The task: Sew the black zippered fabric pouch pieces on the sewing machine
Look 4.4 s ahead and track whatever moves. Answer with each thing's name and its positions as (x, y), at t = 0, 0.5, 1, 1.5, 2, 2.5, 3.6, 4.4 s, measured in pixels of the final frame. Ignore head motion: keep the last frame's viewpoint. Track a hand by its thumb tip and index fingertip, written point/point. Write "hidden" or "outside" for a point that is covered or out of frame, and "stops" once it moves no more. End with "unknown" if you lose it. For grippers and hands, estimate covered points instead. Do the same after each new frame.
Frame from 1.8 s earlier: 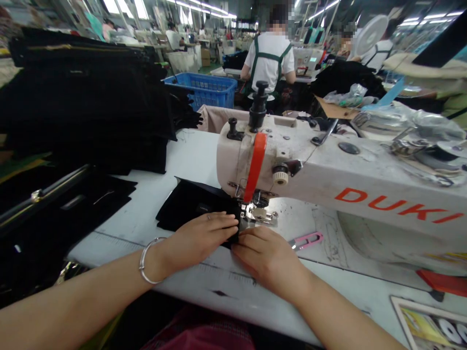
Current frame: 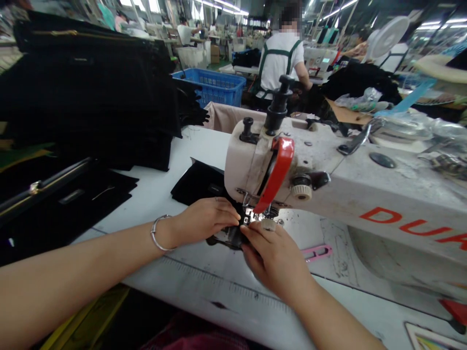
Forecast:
black zippered fabric pouch: (206, 191) (207, 180) (203, 264) (209, 247) (208, 250) (208, 251) (209, 243) (218, 205)
left hand: (234, 223)/(241, 227) (237, 209)/(241, 209) (230, 233)/(243, 231) (221, 323)/(244, 262) (206, 310)/(232, 294) (211, 320)/(229, 310) (211, 309)/(225, 310) (228, 245)/(236, 247)
right hand: (247, 245)/(241, 229) (248, 244)/(242, 227) (248, 245)/(237, 234) (251, 253)/(240, 246) (232, 329)/(223, 323) (235, 337)/(224, 328) (234, 327)/(225, 315) (242, 262)/(235, 254)

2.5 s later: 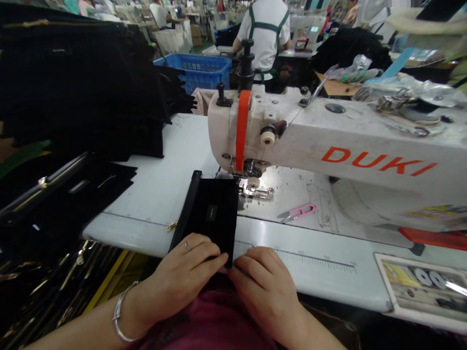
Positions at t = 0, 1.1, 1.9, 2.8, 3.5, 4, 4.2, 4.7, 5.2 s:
black zippered fabric pouch: (208, 219) (208, 213) (212, 181) (212, 159) (187, 187) (196, 203) (196, 204) (196, 203) (199, 191)
left hand: (216, 268)/(230, 260) (214, 260)/(226, 260) (225, 213)/(232, 215) (232, 184)/(236, 185) (232, 194)/(237, 192) (232, 227)/(237, 205) (227, 235)/(236, 216) (224, 231)/(233, 218) (227, 219)/(236, 210)
right hand: (237, 277)/(227, 273) (234, 268)/(226, 263) (238, 226)/(232, 220) (243, 207)/(238, 195) (244, 207)/(238, 196) (249, 214)/(237, 210) (248, 217)/(237, 220) (245, 220)/(235, 220) (248, 215)/(234, 206)

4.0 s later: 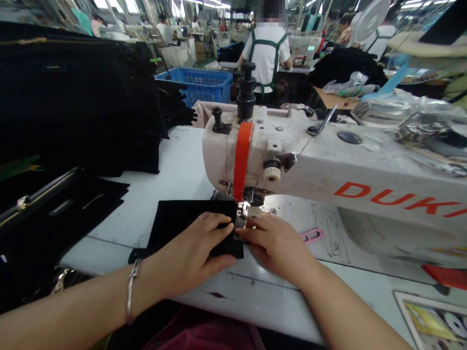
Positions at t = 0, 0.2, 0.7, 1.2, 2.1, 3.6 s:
black zippered fabric pouch: (191, 227) (192, 228) (192, 226) (193, 211) (200, 191) (199, 184)
left hand: (230, 256)/(236, 229) (224, 264)/(234, 243) (221, 260)/(231, 244) (225, 245)/(235, 234) (227, 219)/(232, 217) (233, 206)/(237, 208)
right hand: (249, 239)/(236, 235) (248, 243)/(237, 246) (245, 246)/(233, 246) (248, 240)/(233, 228) (250, 223)/(252, 224) (249, 218)/(241, 215)

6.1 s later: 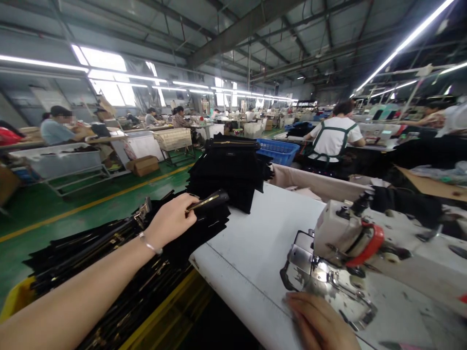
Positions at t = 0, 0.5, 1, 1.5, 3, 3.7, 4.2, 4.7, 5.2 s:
black zippered fabric pouch: (196, 222) (254, 336) outside outside (277, 251) (274, 252) (277, 251) (280, 253) (279, 248)
left hand: (195, 214)/(200, 207) (256, 308)/(257, 295) (285, 335)/(284, 310) (282, 325)/(280, 321) (304, 272)/(320, 272) (301, 275)/(317, 272) (296, 289)/(312, 291) (306, 291)/(320, 291) (305, 292)/(315, 294)

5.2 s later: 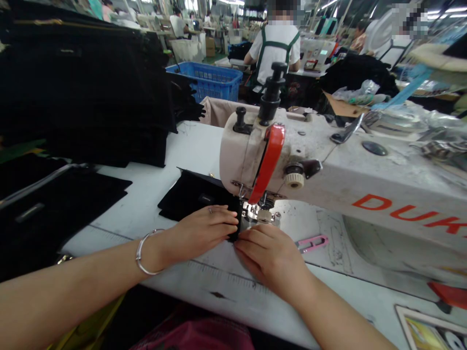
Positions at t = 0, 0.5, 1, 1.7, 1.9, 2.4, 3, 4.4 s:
black zippered fabric pouch: (200, 199) (200, 199) (201, 195) (202, 176) (202, 176) (197, 249) (204, 251) (207, 239)
left hand: (228, 234)/(238, 231) (230, 237)/(238, 238) (229, 231)/(237, 233) (236, 203)/(239, 204) (234, 202)/(239, 202) (225, 218)/(244, 216) (233, 249)/(243, 231) (211, 293)/(223, 294)
right hand: (240, 248)/(234, 249) (242, 248)/(237, 250) (246, 244)/(236, 237) (245, 237)/(238, 223) (245, 237)/(238, 223) (246, 238)/(236, 226) (249, 258)/(234, 249) (231, 310)/(224, 307)

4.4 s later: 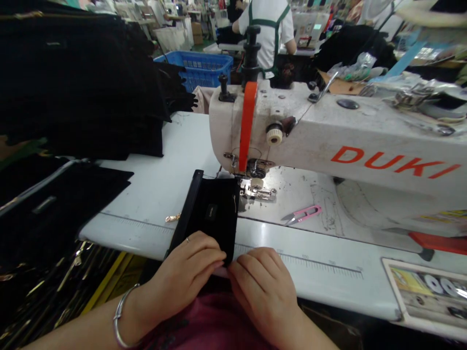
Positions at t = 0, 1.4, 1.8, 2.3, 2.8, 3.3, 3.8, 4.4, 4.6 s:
black zippered fabric pouch: (208, 216) (213, 184) (213, 171) (214, 157) (207, 165) (192, 193) (194, 194) (198, 197) (197, 196)
left hand: (215, 260)/(227, 260) (224, 222)/(235, 222) (230, 204)/(235, 204) (234, 183)/(236, 186) (229, 188)/(237, 189) (224, 194)/(235, 192) (232, 200)/(236, 204) (228, 228)/(237, 214) (228, 229)/(237, 216)
right hand: (234, 272)/(228, 269) (239, 233)/(233, 227) (244, 214)/(238, 206) (245, 207)/(240, 194) (244, 208)/(239, 196) (243, 216)/(230, 203) (247, 218)/(234, 206) (249, 222)/(238, 218) (249, 222)/(238, 217)

